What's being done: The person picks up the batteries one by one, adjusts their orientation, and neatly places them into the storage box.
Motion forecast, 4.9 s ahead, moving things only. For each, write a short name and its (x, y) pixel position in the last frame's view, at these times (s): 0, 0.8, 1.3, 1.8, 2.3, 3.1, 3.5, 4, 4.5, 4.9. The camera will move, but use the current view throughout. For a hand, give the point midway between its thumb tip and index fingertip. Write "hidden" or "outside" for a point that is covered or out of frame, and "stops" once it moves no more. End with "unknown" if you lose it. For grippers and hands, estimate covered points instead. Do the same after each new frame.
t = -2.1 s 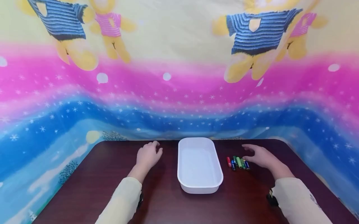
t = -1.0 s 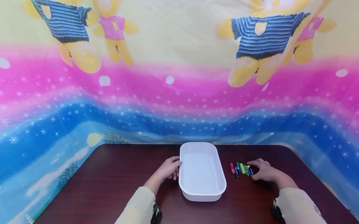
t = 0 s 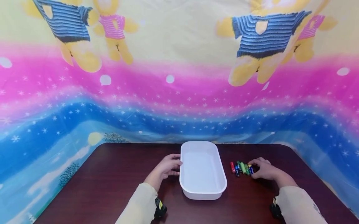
blue battery with gold tip: (251, 169) (253, 164) (248, 155) (241, 152) (234, 148) (226, 145) (223, 145) (219, 143) (214, 143) (212, 142)
right hand: (253, 172) (254, 165) (250, 156) (243, 153) (236, 149) (228, 147) (225, 146) (220, 144) (216, 144) (213, 143)

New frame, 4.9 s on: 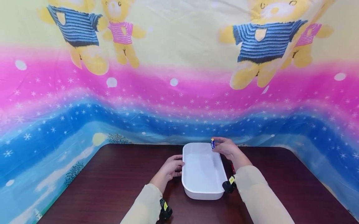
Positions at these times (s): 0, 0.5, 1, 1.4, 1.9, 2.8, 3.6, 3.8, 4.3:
blue battery with gold tip: (213, 144) (208, 143) (206, 144) (203, 144) (200, 144) (193, 146) (191, 153) (191, 155) (189, 159)
right hand: (214, 144) (210, 144) (208, 145) (205, 144) (202, 144) (195, 147) (193, 155) (193, 158) (191, 160)

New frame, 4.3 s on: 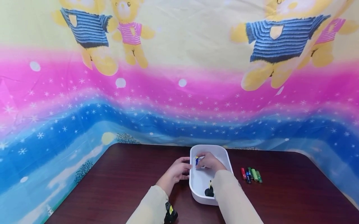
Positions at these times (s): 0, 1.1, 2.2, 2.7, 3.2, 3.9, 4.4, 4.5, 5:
right hand: (199, 163) (197, 164) (197, 164) (198, 165) (200, 162) (220, 144) (248, 157) (251, 160) (260, 174)

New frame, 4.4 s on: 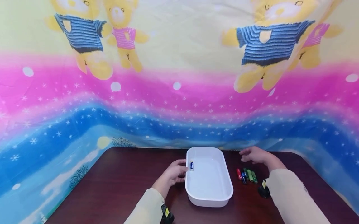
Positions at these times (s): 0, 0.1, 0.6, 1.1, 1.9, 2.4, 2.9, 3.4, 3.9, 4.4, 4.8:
green and yellow battery: (254, 177) (254, 177) (254, 177) (254, 175) (254, 166) (248, 157) (243, 155) (239, 151) (233, 148) (227, 147) (224, 147)
right hand: (243, 158) (246, 161) (255, 174) (256, 178) (256, 168) (250, 158) (243, 154) (240, 151) (234, 149) (229, 148) (226, 147)

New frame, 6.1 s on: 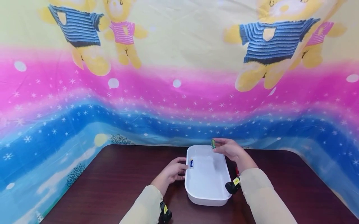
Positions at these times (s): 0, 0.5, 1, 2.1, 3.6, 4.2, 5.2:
green and yellow battery: (213, 144) (208, 145) (204, 146) (197, 149) (196, 157) (196, 160) (194, 163)
right hand: (215, 145) (210, 145) (205, 147) (198, 150) (197, 158) (198, 162) (195, 165)

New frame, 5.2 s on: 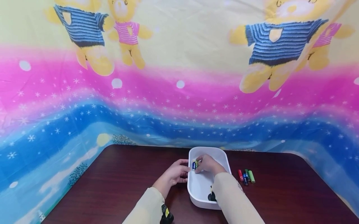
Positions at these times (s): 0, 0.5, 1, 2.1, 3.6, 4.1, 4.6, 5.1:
right hand: (197, 167) (198, 167) (202, 165) (233, 149) (255, 177) stops

